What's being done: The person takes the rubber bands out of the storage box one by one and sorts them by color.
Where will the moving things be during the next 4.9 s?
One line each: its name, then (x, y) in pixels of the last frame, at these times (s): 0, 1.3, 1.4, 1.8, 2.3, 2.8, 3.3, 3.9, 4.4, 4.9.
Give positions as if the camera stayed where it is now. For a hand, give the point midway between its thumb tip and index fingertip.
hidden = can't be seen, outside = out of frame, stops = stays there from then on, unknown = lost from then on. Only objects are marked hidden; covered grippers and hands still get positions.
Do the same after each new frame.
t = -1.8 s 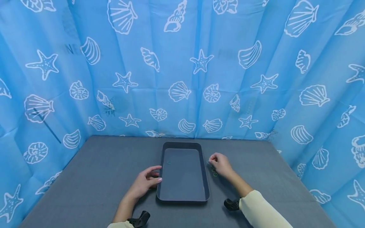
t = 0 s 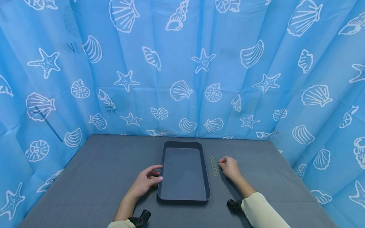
right hand: (224, 164) (203, 141) (198, 142) (183, 150) (175, 160) (173, 163) (174, 166) (174, 166) stops

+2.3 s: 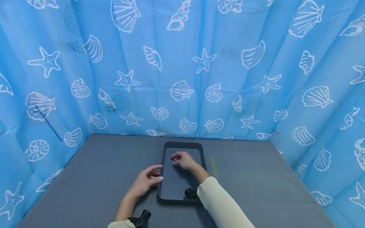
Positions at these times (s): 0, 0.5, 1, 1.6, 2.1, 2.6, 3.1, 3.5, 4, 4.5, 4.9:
green rubber band: hidden hidden hidden (172, 168) (172, 170) (172, 170) (172, 170) (173, 170) (182, 159) (205, 158) (217, 168)
right hand: (175, 160) (173, 163) (175, 166) (175, 167) (175, 168) (175, 169) (176, 169) (178, 168) (186, 157) (209, 156) (222, 165)

